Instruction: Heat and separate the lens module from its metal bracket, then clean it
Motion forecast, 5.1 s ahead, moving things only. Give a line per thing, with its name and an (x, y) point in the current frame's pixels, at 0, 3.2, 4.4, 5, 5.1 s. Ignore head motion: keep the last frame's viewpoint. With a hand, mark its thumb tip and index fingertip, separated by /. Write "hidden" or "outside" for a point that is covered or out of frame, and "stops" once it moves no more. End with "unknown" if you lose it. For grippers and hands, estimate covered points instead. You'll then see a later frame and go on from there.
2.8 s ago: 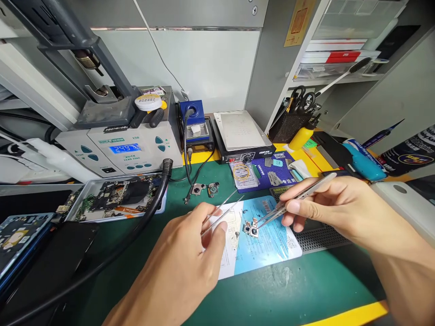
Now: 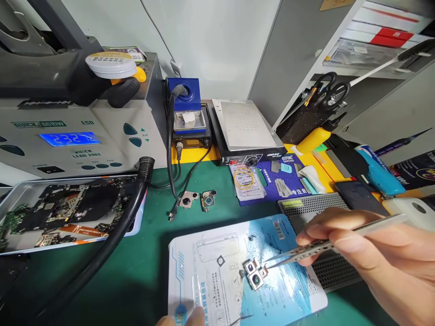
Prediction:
curved-tip metal tweezers: hidden (184, 322) outside outside outside
straight perforated metal tweezers: (330, 244) (337, 235) (337, 284) (403, 288) (392, 304)
dual-lens camera module in metal bracket: (254, 273) (257, 290) stops
right hand: (326, 238)/(317, 240) (314, 251)/(312, 256) (327, 310)/(317, 301) (374, 304)/(357, 305) (360, 310)/(336, 281)

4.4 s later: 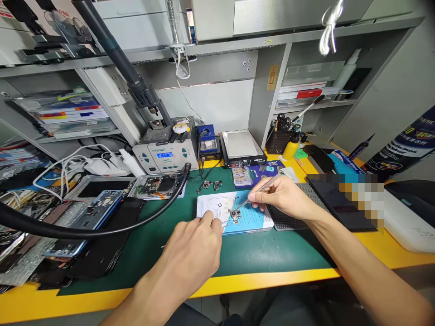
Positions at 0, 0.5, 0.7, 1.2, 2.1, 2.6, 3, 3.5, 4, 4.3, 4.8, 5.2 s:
curved-tip metal tweezers: (207, 230) (208, 226) (208, 224) (207, 224) (210, 225) (211, 220) stops
straight perforated metal tweezers: (256, 193) (277, 191) (288, 208) (277, 213) (274, 212) (275, 211) (275, 214) stops
left hand: (214, 230)/(215, 236) (207, 226)/(209, 235) (206, 227)/(211, 237) (201, 230)/(212, 232) (201, 233)/(217, 223) (211, 224)/(207, 234) (211, 226)/(209, 221) stops
right hand: (247, 197)/(253, 205) (265, 195)/(268, 204) (273, 210)/(271, 208) (263, 216)/(265, 211) (260, 213)/(263, 213) (261, 211)/(264, 209) (259, 215)/(260, 210) stops

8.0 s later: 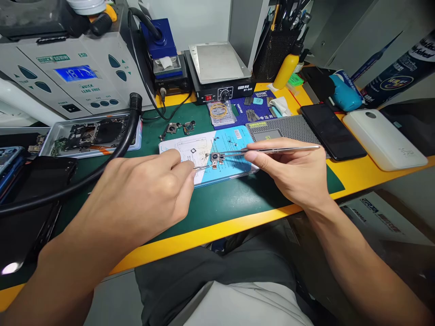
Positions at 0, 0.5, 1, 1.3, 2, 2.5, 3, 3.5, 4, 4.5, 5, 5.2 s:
curved-tip metal tweezers: (184, 172) (181, 171) (184, 172) (183, 171) (182, 169) (186, 168) (188, 169) (187, 168) (188, 168) (186, 167) (177, 148) (168, 141)
straight perforated metal tweezers: (269, 151) (292, 135) (279, 125) (279, 126) (259, 126) (261, 125) (261, 123) (260, 124) (260, 124) (267, 119) (268, 108) (274, 103)
left hand: (183, 179)/(184, 172) (181, 173)/(182, 180) (171, 181)/(192, 176) (172, 180)/(193, 168) (170, 179)/(192, 164) (173, 177)/(195, 169) (175, 180)/(197, 175) (177, 177)/(196, 177) (174, 179)/(193, 180) (179, 172)/(196, 170) (178, 154)/(184, 146) (178, 145)/(181, 141)
right hand: (247, 155)/(248, 148) (270, 137)/(269, 140) (262, 133)/(263, 130) (263, 133)/(262, 132) (242, 138)/(243, 140) (241, 135)/(244, 140) (244, 133)/(246, 140) (242, 135)/(241, 136) (243, 134)/(248, 145) (254, 127)/(254, 133) (253, 112)/(254, 125) (259, 105)/(256, 119)

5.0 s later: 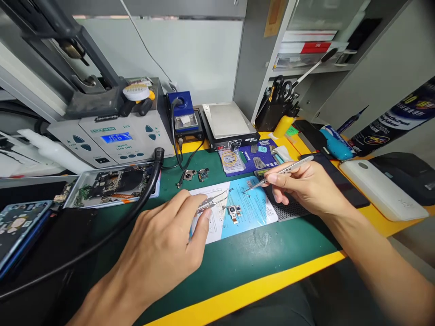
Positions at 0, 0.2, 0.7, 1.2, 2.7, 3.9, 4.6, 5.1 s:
curved-tip metal tweezers: (201, 207) (194, 202) (237, 197) (241, 191) (210, 178) (222, 184) (191, 182) (199, 231)
straight perforated metal tweezers: (279, 174) (284, 172) (307, 191) (319, 183) (283, 173) (290, 172) (300, 167) (289, 186)
left hand: (202, 214)/(207, 204) (205, 208)/(205, 200) (273, 214)/(250, 216) (279, 209)/(238, 212) (232, 183)/(216, 196) (241, 187)/(222, 200) (211, 185)/(197, 199) (212, 231)/(220, 222)
right hand: (266, 177)/(267, 184) (273, 175)/(269, 181) (288, 200)/(281, 204) (294, 195)/(286, 198) (269, 177)/(266, 180) (274, 175)/(270, 179) (284, 164)/(281, 170) (278, 193)/(268, 190)

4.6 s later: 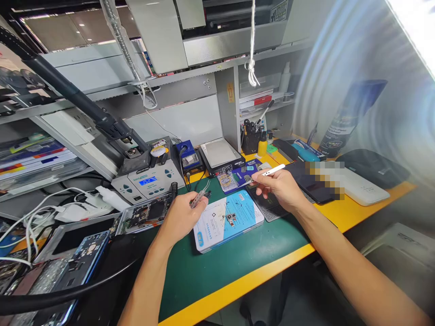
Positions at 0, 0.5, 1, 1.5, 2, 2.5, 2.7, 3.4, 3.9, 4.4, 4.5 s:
curved-tip metal tweezers: (196, 199) (205, 231) (210, 230) stops
straight perforated metal tweezers: (262, 177) (258, 190) (256, 198) stops
left hand: (209, 199)/(202, 211) (212, 228)/(219, 224) (209, 233)/(218, 231) (206, 236)/(216, 237) (205, 238)/(216, 236) (206, 238)/(216, 237) (207, 237)/(217, 237) (207, 235)/(217, 236) (205, 237)/(216, 238) stops
right hand: (251, 177)/(254, 181) (250, 196)/(249, 196) (247, 203)/(249, 203) (244, 204)/(247, 206) (244, 204)/(247, 206) (244, 203)/(246, 204) (244, 203)/(246, 203) (242, 203)/(244, 204) stops

